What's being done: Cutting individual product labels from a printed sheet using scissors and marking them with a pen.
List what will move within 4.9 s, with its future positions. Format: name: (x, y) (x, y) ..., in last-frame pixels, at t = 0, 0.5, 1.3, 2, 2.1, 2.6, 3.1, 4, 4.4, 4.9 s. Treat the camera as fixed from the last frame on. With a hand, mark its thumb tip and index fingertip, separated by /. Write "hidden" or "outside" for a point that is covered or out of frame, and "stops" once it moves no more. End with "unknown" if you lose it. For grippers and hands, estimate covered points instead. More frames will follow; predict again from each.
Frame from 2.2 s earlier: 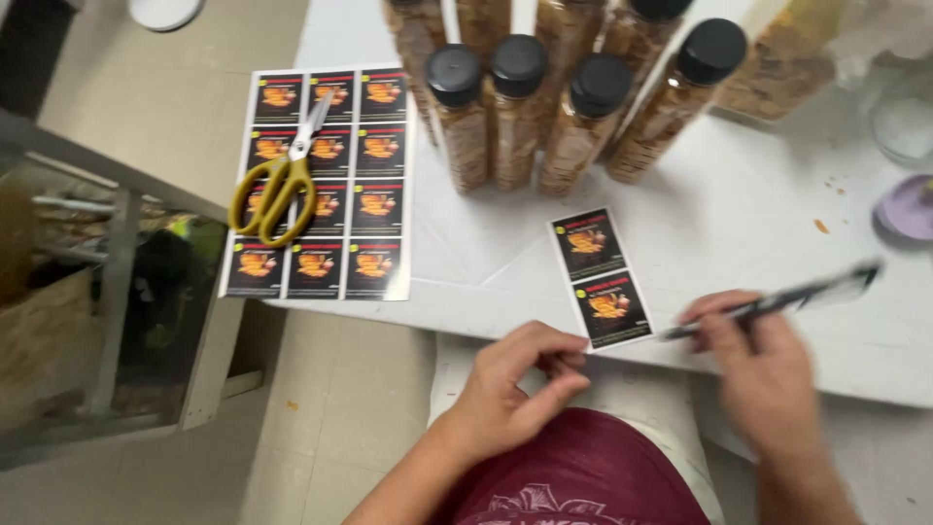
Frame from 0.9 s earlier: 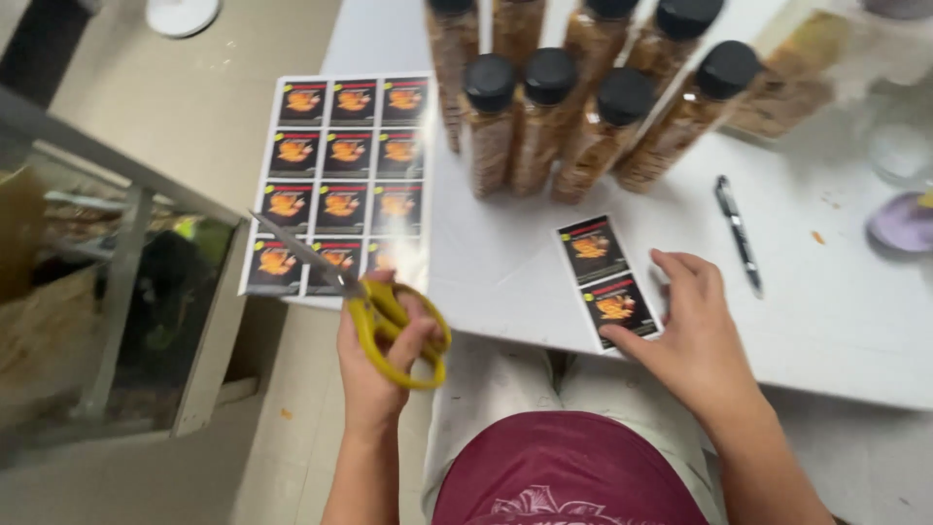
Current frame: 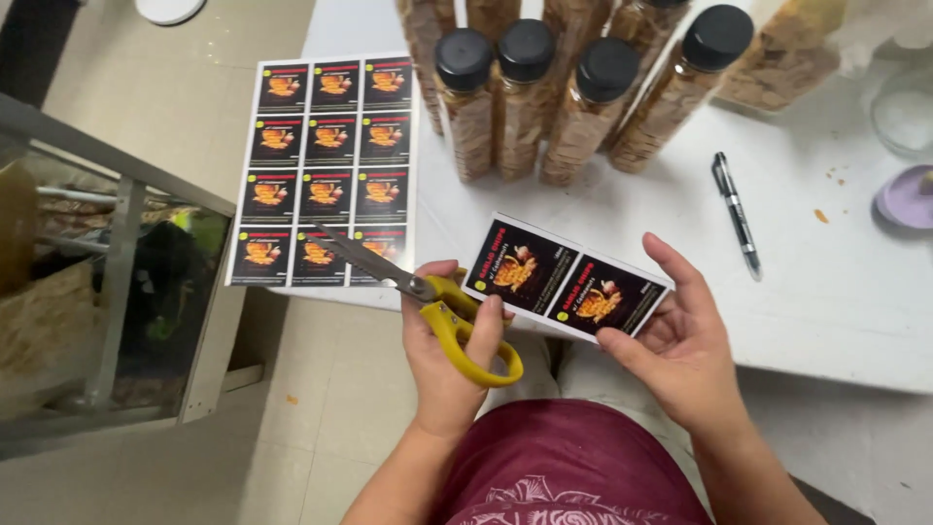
yellow-handled scissors: (436, 299) (471, 287) (549, 373) (581, 371) stops
black garlic chips label: (518, 267) (531, 266) (618, 237) (582, 264) (582, 264) (583, 264) (582, 265) (581, 266) (581, 266) (573, 268)
black garlic chips label: (605, 299) (617, 291) (701, 278) (669, 299) (668, 299) (669, 298) (668, 299) (665, 300) stops
left hand: (494, 298)/(455, 273) (516, 298)/(480, 270) (555, 407)/(540, 351) (558, 408)/(566, 338) stops
right hand: (603, 338)/(648, 243) (613, 321)/(689, 232) (668, 281)/(719, 240) (633, 308)/(681, 259) (633, 309)/(680, 260) (633, 309)/(681, 263) (631, 308)/(679, 264) (627, 309)/(675, 267) (627, 308)/(674, 267) (621, 312)/(664, 269)

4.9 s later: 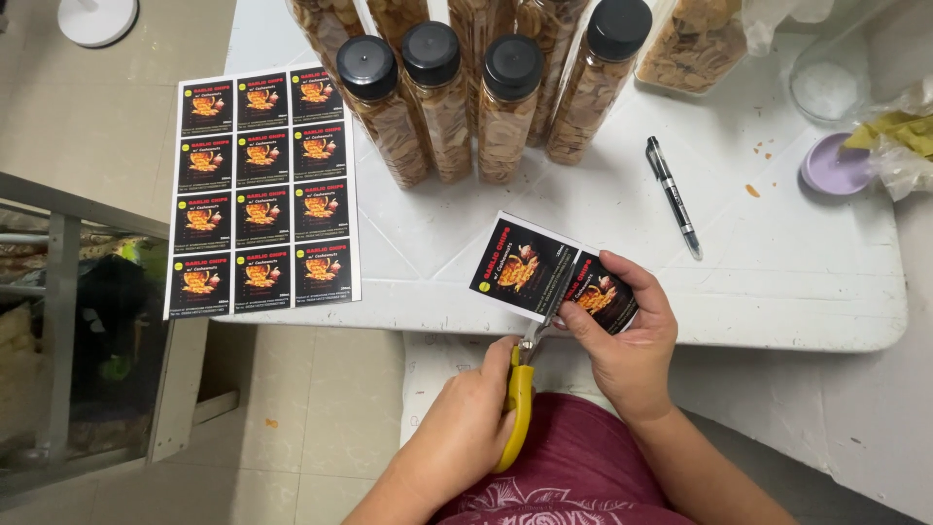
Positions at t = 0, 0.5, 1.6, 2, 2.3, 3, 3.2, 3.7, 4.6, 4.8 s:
yellow-handled scissors: (522, 367) (519, 362) (521, 362) (514, 343) (493, 323) (461, 305) (461, 334) (539, 350) stops
black garlic chips label: (522, 267) (512, 276) (513, 274) (502, 263) (492, 237) (543, 187) (592, 193) (623, 252) (616, 260) (616, 259)
black garlic chips label: (601, 293) (591, 299) (591, 297) (579, 289) (560, 251) stops
left hand: (512, 408)/(517, 342) (509, 404)/(516, 334) (511, 404)/(516, 339) (504, 384)/(509, 324) (486, 358)/(484, 325) (459, 332)/(444, 325) (462, 370)/(458, 291) (541, 387)/(529, 306) (534, 387)/(524, 307) (533, 389)/(525, 308)
right hand: (566, 308)/(604, 261) (558, 315)/(591, 268) (557, 313)/(590, 267) (549, 311)/(579, 263) (571, 256)/(548, 226) (592, 231)/(558, 188) (596, 233)/(610, 194) (602, 269)/(610, 245) (591, 276)/(599, 254) (592, 277)/(598, 253)

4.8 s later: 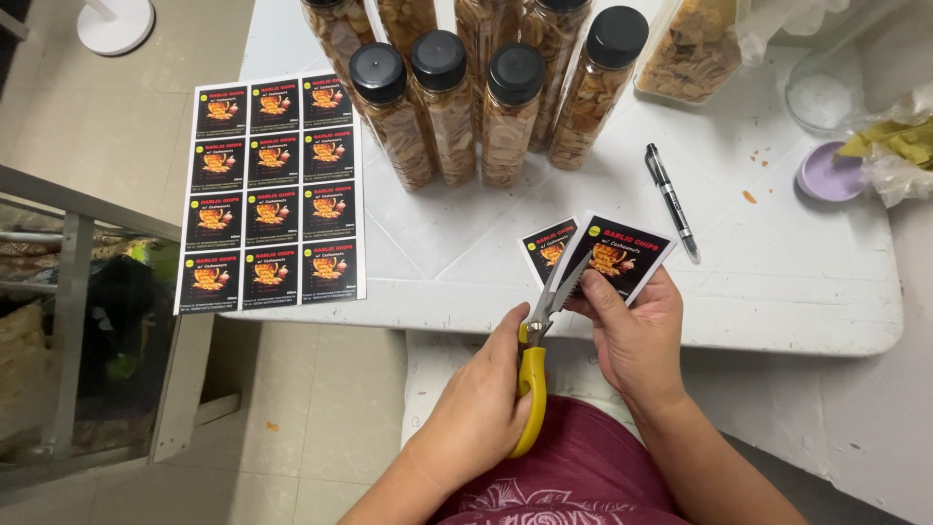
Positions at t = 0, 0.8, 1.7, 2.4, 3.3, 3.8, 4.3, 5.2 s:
yellow-handled scissors: (532, 349) (531, 349) (531, 351) (535, 357) (536, 348) (537, 350) (537, 339) (502, 274)
black garlic chips label: (614, 260) (615, 261) (613, 262) (619, 269) (607, 278) (608, 279) (600, 276) (580, 306)
left hand: (532, 386)/(525, 307) (526, 385)/(527, 311) (532, 388)/(531, 320) (527, 396)/(533, 326) (543, 375)/(536, 316) (545, 376)/(539, 319) (545, 371)/(536, 310) (536, 302)/(519, 244)
right hand: (590, 276)/(596, 253) (588, 276)/(598, 256) (585, 277)/(597, 255) (618, 243)/(646, 203) (600, 251)/(626, 218) (600, 253)/(625, 219) (592, 250)/(618, 214) (567, 298)/(586, 218)

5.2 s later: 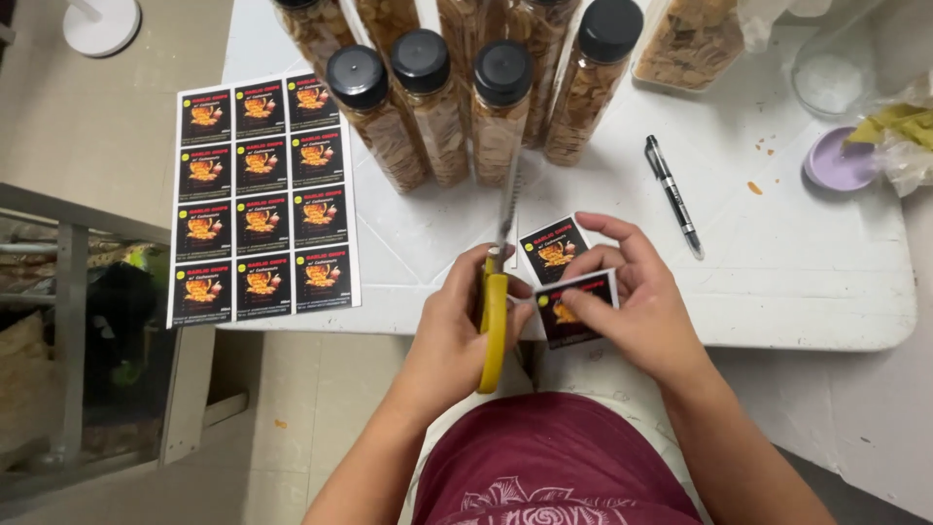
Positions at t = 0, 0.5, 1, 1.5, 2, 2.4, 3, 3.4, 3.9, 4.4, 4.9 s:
yellow-handled scissors: (496, 280) (480, 293) (527, 353) (531, 350) stops
black garlic chips label: (577, 309) (585, 278) (618, 250) (611, 256) (611, 256) (609, 257) (608, 257) (609, 259) (609, 259) (613, 267) (603, 285)
left hand: (531, 308)/(512, 247) (531, 306)/(492, 256) (521, 393)/(526, 315) (525, 393)/(530, 314) (526, 394)/(531, 315) (525, 394)/(532, 316) (520, 393)/(531, 320) (526, 392)/(530, 321) (541, 382)/(530, 325) (541, 389)/(536, 326) (536, 386)/(537, 319)
right hand: (564, 302)/(582, 217) (552, 297)/(567, 267) (588, 259)/(597, 247) (584, 268)/(593, 244) (582, 270)/(591, 246) (581, 269)/(590, 245) (579, 267)/(588, 244) (579, 268)/(589, 244) (578, 269)/(588, 246) (610, 240)/(631, 219) (594, 257)/(612, 248)

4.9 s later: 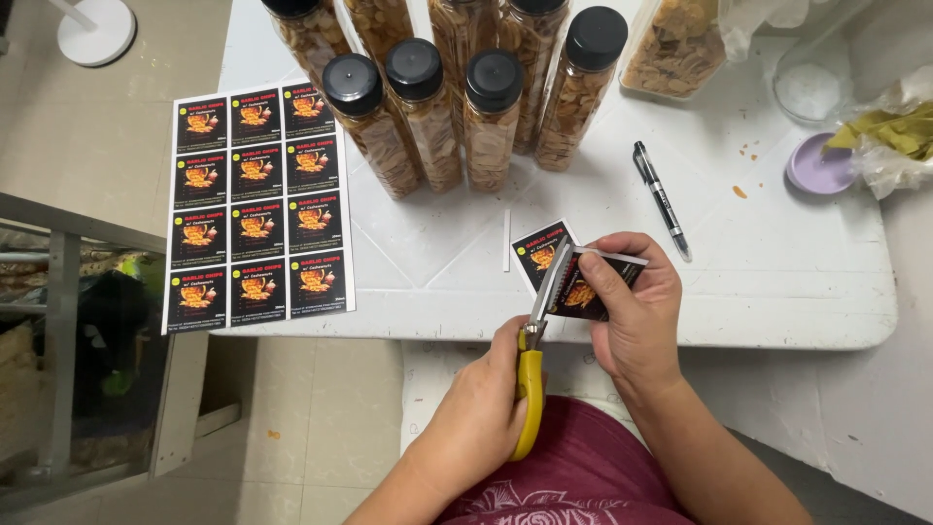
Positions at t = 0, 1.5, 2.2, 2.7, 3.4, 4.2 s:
yellow-handled scissors: (529, 353) (468, 298) (533, 356) stops
black garlic chips label: (595, 286) (565, 294) (612, 258) (603, 262) stops
left hand: (531, 387)/(531, 320) (514, 315)/(488, 271) (527, 396)/(529, 318) (527, 396)/(527, 315) (523, 397)/(530, 318) (539, 388)/(536, 326)
right hand: (586, 258)/(603, 250) (565, 288)/(601, 236) (575, 287)/(601, 243) (571, 290)/(595, 243) stops

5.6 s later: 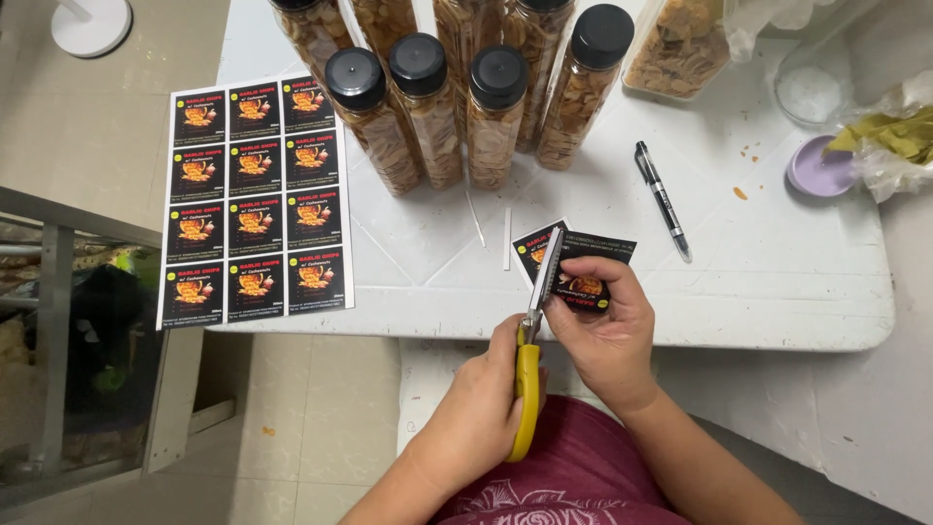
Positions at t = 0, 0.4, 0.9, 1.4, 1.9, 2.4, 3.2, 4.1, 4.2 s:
yellow-handled scissors: (528, 349) (526, 342) (499, 315) (477, 318) (484, 332) (483, 335) (484, 330) (515, 362) (515, 359)
black garlic chips label: (588, 270) (579, 274) (568, 251) (627, 221) (629, 208) stops
black garlic chips label: (535, 252) (535, 252) (535, 252) (535, 252) (538, 267) (548, 265) (568, 338) (591, 275) (592, 275)
left hand: (541, 374)/(529, 318) (546, 370)/(529, 321) (528, 345)/(528, 315) (512, 341)/(509, 307) (511, 364)/(512, 320) (512, 366)/(511, 319) (521, 353)/(501, 302) (512, 403)/(512, 324) (510, 402)/(514, 321)
right hand: (550, 300)/(568, 272) (542, 301)/(557, 273) (547, 278)/(579, 211) (633, 256)/(653, 190) (548, 300)/(536, 222) (552, 301)/(557, 233) (533, 351)/(540, 350) (562, 279)/(568, 255) (560, 281)/(568, 253)

